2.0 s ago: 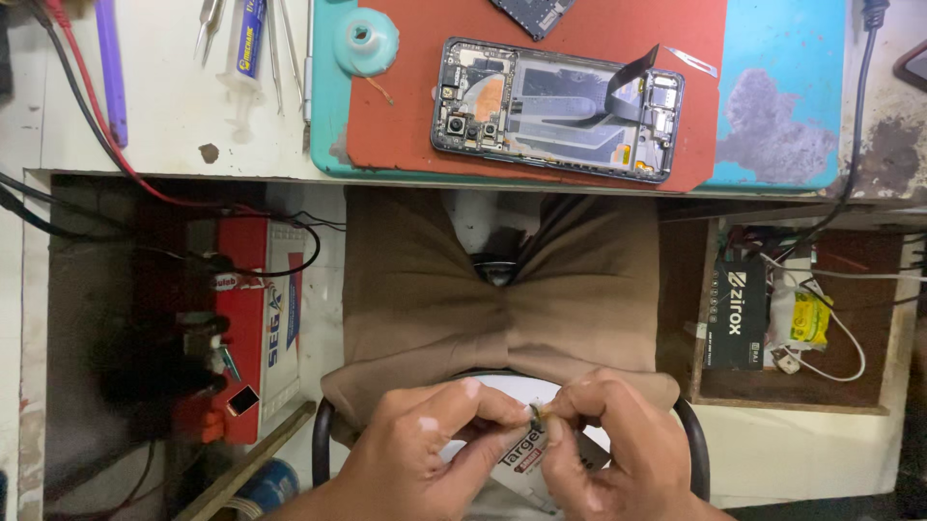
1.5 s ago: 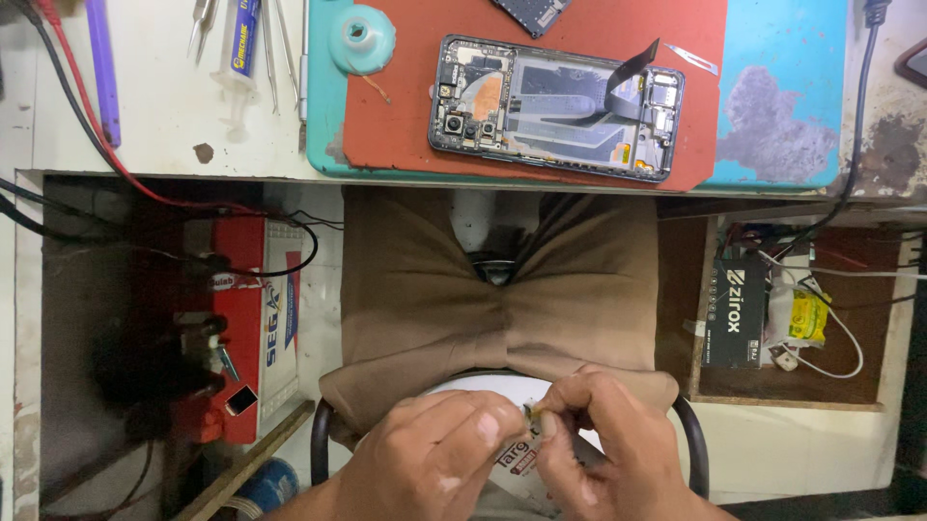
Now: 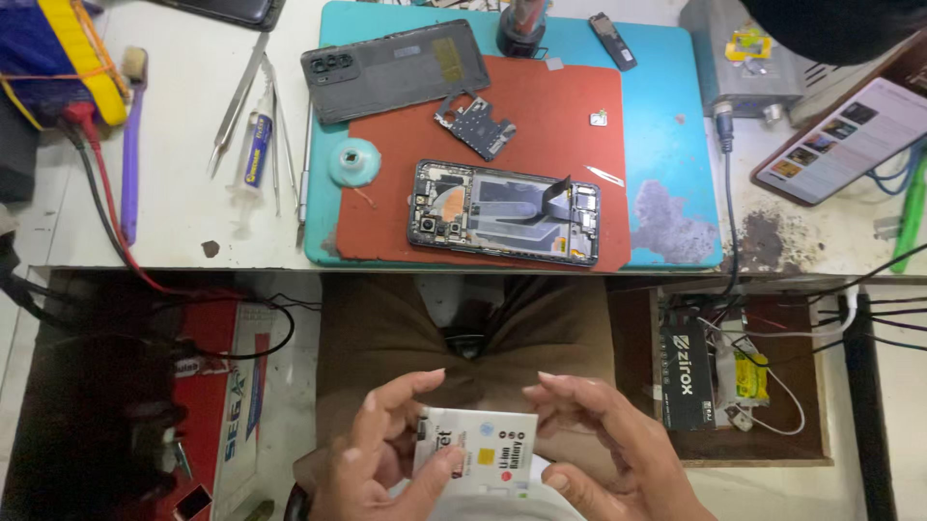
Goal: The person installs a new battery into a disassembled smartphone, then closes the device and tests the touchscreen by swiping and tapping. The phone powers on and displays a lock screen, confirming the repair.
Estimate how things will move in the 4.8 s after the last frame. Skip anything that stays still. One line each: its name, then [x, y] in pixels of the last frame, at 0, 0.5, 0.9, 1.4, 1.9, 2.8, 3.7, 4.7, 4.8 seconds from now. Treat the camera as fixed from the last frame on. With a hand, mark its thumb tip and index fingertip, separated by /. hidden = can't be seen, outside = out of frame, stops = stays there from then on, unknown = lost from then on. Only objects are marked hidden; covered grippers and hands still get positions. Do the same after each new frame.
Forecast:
white Li-ion battery: [475, 447] [495, 438] [427, 270] [502, 218] [516, 217] [529, 213] stops
left hand: [454, 450]/[432, 372] [472, 434]/[486, 403] [430, 302]/[434, 213] [498, 240]/[516, 169] [524, 236]/[537, 178] [449, 252]/[439, 190] [435, 239]/[422, 186] [440, 252]/[427, 192] [439, 253]/[429, 194]
right hand: [554, 477]/[554, 390] [531, 419]/[515, 397] [614, 349]/[618, 302] [651, 347]/[659, 306] [655, 346]/[659, 310] [560, 189]/[555, 168] [511, 194]/[453, 175] [471, 240]/[462, 139] [485, 252]/[487, 135]

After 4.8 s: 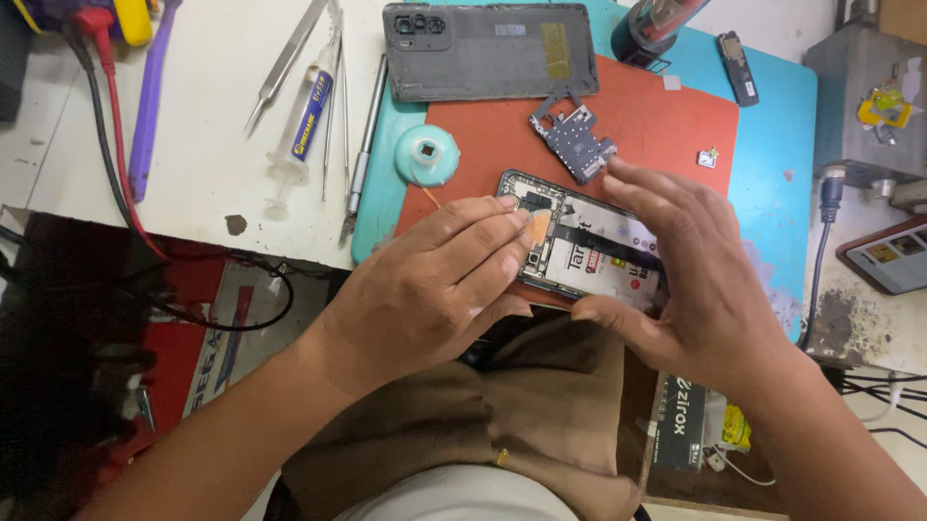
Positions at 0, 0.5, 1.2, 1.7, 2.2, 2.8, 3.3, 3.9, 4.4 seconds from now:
white Li-ion battery: [605, 256] [605, 256] [599, 283] [620, 306] [613, 386] hidden hidden [619, 449] [612, 460]
smartphone with open back: [585, 247] [589, 256] [584, 286] [616, 307] [612, 379] [649, 468] [649, 479] [628, 444] [610, 457]
left hand: [518, 303]/[528, 237] [539, 329]/[554, 180] [518, 338]/[556, 224] [607, 429]/[581, 184] outside/[621, 249] [616, 420]/[632, 389] [621, 441]/[627, 404] outside/[651, 311] outside/[627, 318]
right hand: [571, 315]/[615, 185] [577, 329]/[604, 216] [594, 348]/[597, 275] [623, 393]/[663, 321] [582, 463]/[663, 411] [751, 503]/[600, 422] outside/[586, 428] outside/[689, 451] outside/[671, 451]

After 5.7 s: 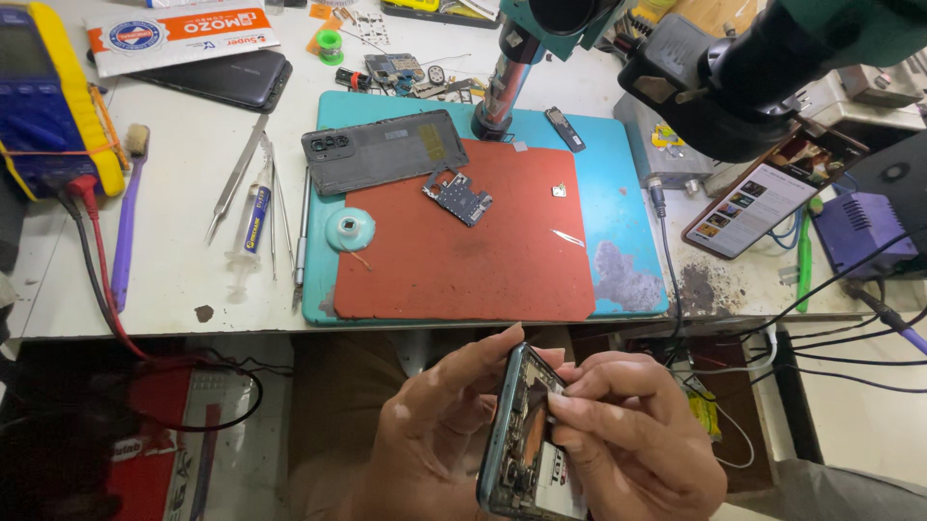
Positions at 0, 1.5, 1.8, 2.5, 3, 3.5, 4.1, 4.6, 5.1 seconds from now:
white Li-ion battery: [559, 475] [545, 438] [554, 440] [570, 450] [575, 476] [512, 420] hidden hidden hidden
smartphone with open back: [533, 441] [526, 404] [541, 412] [558, 426] [555, 445] [490, 392] [468, 351] [480, 357] [512, 394]
left hand: [539, 484]/[514, 334] [531, 485]/[482, 300] [566, 499]/[500, 302] [574, 499]/[533, 316] outside/[518, 319] [521, 453]/[427, 277] [503, 401]/[405, 277] [518, 419]/[404, 288] [555, 489]/[412, 325]
right hand: [549, 427]/[566, 395] [495, 505]/[527, 376] [531, 478]/[543, 377] [544, 492]/[561, 388] [552, 507]/[570, 406] [511, 479]/[482, 352] [492, 436]/[462, 314] [492, 441]/[476, 342] [501, 436]/[494, 355]

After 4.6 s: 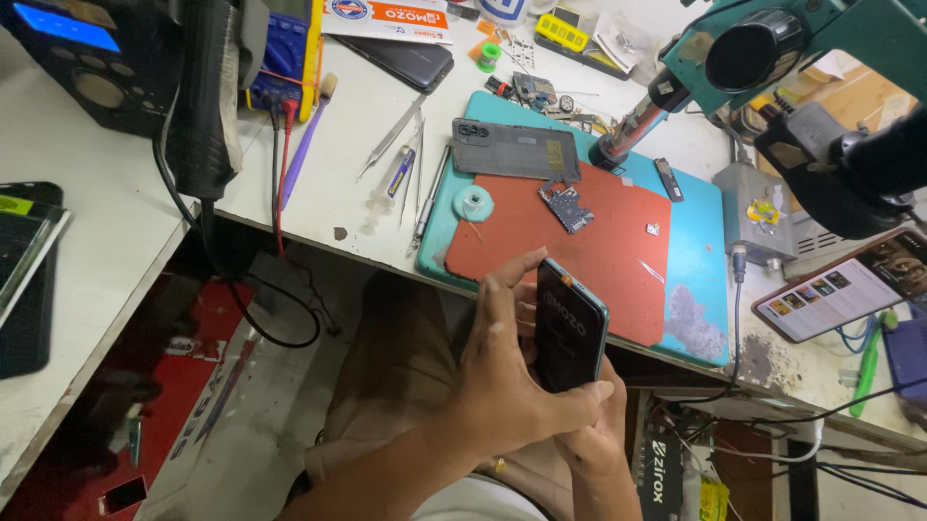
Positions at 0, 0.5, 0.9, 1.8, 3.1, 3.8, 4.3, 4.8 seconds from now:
smartphone with open back: [569, 333] [589, 372] [599, 383] [598, 378] [595, 418] [575, 422] [586, 376] [646, 330]
left hand: [595, 388]/[531, 253] [622, 444]/[540, 278] [637, 446]/[569, 293] [628, 437]/[548, 295] [553, 341]/[576, 332] [557, 410]/[582, 407] [574, 387]/[600, 394] [636, 367]/[631, 318]
right hand: [558, 407]/[556, 330] [561, 411]/[565, 349] [571, 416]/[579, 354] [574, 415]/[577, 348] [677, 456]/[527, 432] [629, 434]/[548, 420] [583, 401]/[596, 393] [711, 299]/[687, 267]

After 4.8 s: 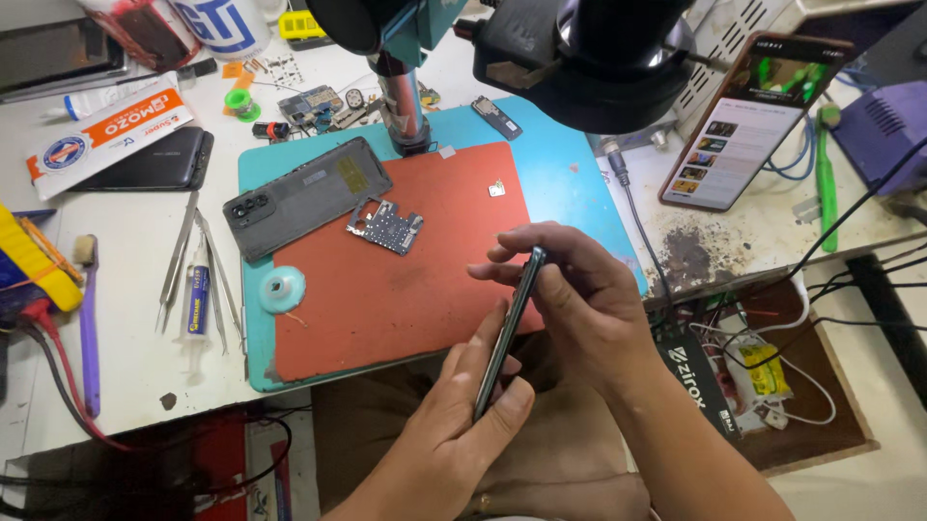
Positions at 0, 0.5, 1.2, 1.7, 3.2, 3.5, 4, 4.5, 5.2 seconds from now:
smartphone with open back: [508, 333] [565, 355] [568, 356] [490, 341] [486, 324] [453, 254] [458, 214] [484, 208] [523, 205]
left hand: [515, 384]/[508, 308] [546, 414]/[549, 318] [545, 428]/[557, 353] [452, 454]/[457, 368] [445, 398]/[444, 356] [407, 282]/[390, 253] [396, 219]/[399, 191] [418, 201]/[422, 168] [488, 256]/[477, 155]
right hand: [547, 269]/[514, 236] [555, 231]/[516, 216] [547, 233]/[490, 218] [576, 250]/[549, 233] [582, 237]/[551, 228] [550, 225]/[546, 197] [561, 218]/[533, 166] [589, 230]/[553, 160] [580, 248]/[572, 158]

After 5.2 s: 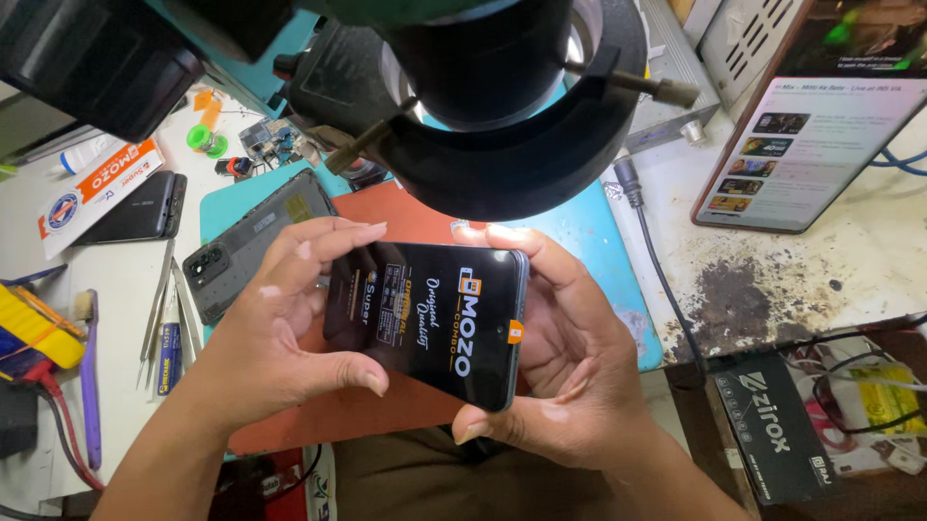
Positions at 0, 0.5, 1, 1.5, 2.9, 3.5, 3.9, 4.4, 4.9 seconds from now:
smartphone with open back: [424, 318] [420, 324] [418, 327] [420, 326] [393, 310] [424, 307] [462, 291] [609, 375] [574, 404]
left hand: [390, 386]/[380, 236] [407, 399]/[423, 249] [406, 376]/[362, 225] [409, 398]/[421, 261] [434, 348]/[441, 275] [422, 359]/[321, 247] [349, 289]/[356, 260] [484, 265]/[523, 259] [488, 262]/[529, 265]
right hand: [471, 421]/[503, 233] [449, 428]/[484, 233] [442, 431]/[469, 237] [455, 429]/[476, 235] [490, 307]/[464, 251] [528, 301]/[510, 262] [584, 314]/[569, 265] [712, 487]/[744, 445] [617, 498]/[667, 462]

